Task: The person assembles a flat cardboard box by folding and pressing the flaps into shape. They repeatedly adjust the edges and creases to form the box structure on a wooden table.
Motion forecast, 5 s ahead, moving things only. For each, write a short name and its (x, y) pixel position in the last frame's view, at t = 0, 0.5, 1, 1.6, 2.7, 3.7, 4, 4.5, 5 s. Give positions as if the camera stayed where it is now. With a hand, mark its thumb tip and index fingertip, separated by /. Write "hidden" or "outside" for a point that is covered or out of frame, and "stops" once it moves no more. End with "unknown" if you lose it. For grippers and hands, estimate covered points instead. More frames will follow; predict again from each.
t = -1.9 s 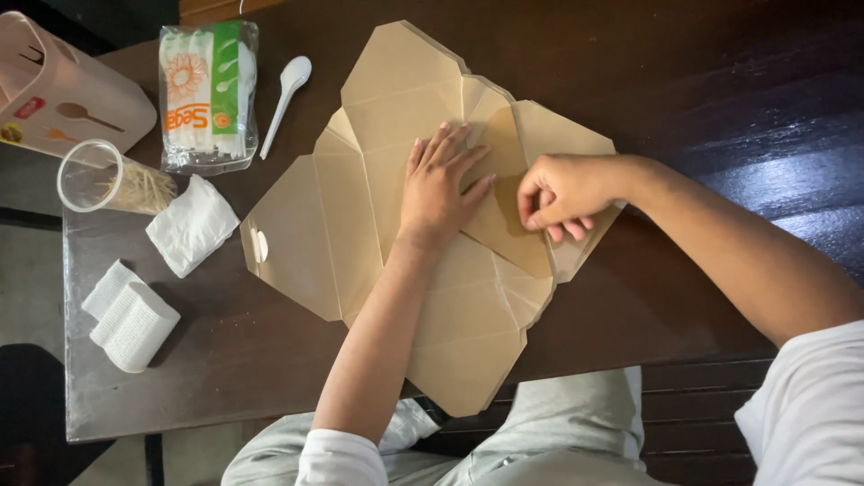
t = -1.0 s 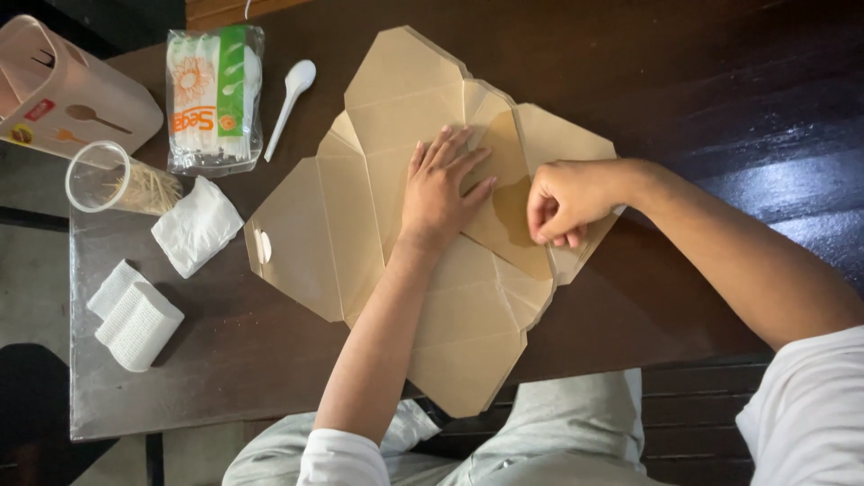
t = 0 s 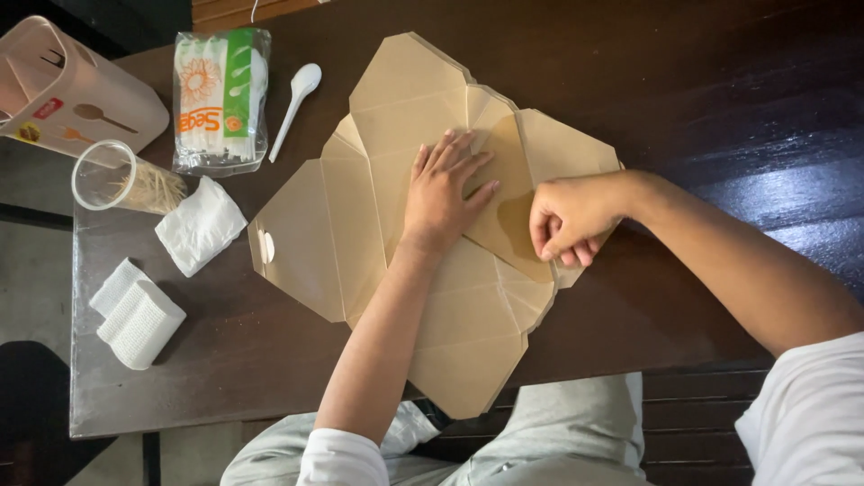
flat brown cardboard box blank: (421, 221) (418, 220) (415, 215) (417, 215) (402, 267) (437, 227) (444, 226) (438, 225) (444, 212)
left hand: (498, 183)/(490, 156) (496, 183)/(489, 156) (494, 183)/(488, 155) (496, 182)/(488, 154) (550, 311)/(546, 258) (536, 337)/(555, 317) (288, 240)/(225, 245) (278, 202)/(265, 176) (299, 242)/(273, 218)
right hand: (547, 256)/(544, 259) (529, 195)/(528, 195) (536, 232)/(536, 236) (522, 167)/(509, 151) (594, 80)/(580, 119) (561, 219)/(599, 178) (572, 224)/(601, 191) (568, 229)/(609, 191) (577, 228)/(635, 176)

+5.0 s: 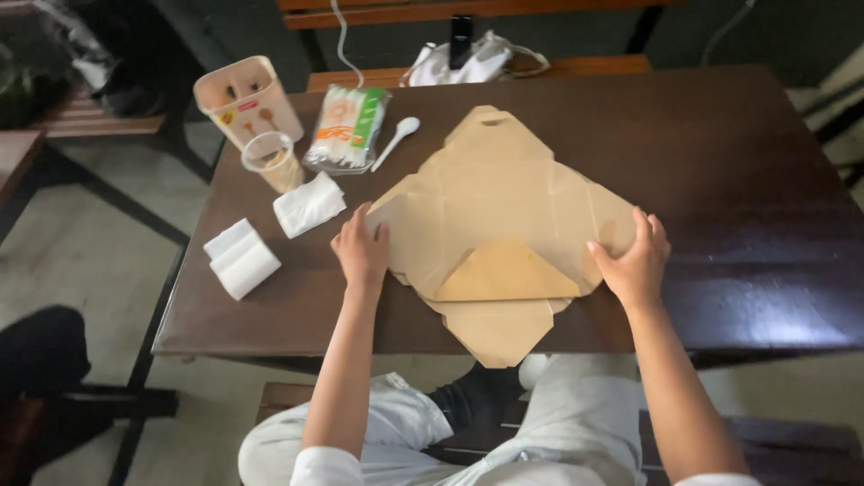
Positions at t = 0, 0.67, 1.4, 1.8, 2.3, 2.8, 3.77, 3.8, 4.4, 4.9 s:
left hand: (382, 227)/(369, 205) (564, 270)/(545, 231) (564, 248)/(567, 224) stops
right hand: (593, 247)/(636, 211) (578, 254)/(585, 232) (586, 242)/(580, 237) (588, 228)/(587, 232) (592, 231)/(590, 234) (599, 261)/(598, 262) (592, 244)/(591, 249) (590, 236)/(588, 241) (598, 268)/(600, 267) (585, 210)/(583, 214)

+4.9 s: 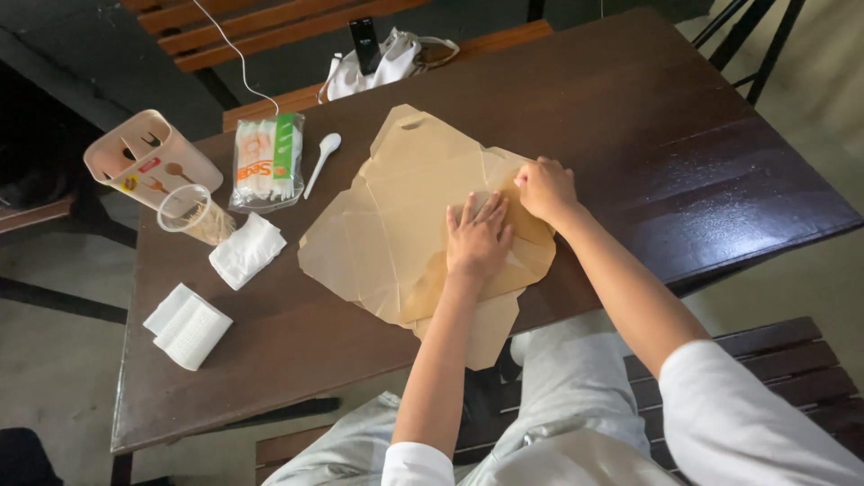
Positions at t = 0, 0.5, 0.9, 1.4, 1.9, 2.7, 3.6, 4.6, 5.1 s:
right hand: (522, 183)/(522, 187) (542, 225)/(543, 223) (511, 182)/(516, 182) (518, 191)/(527, 191) (516, 192)/(529, 189) (518, 186)/(520, 184) (516, 180)/(517, 177) (540, 241)/(538, 245) (531, 226)/(535, 229)

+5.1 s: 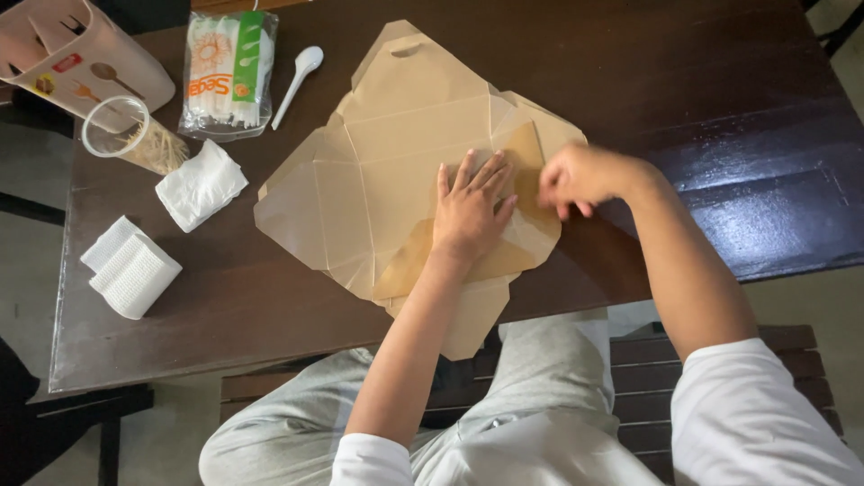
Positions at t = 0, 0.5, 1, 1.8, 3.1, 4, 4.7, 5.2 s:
right hand: (540, 202)/(544, 205) (542, 198)/(546, 199) (537, 148)/(534, 149) (549, 211)/(552, 213) (533, 156)/(533, 163) (536, 196)/(536, 197) (547, 177)/(543, 181) (537, 178)/(538, 179)

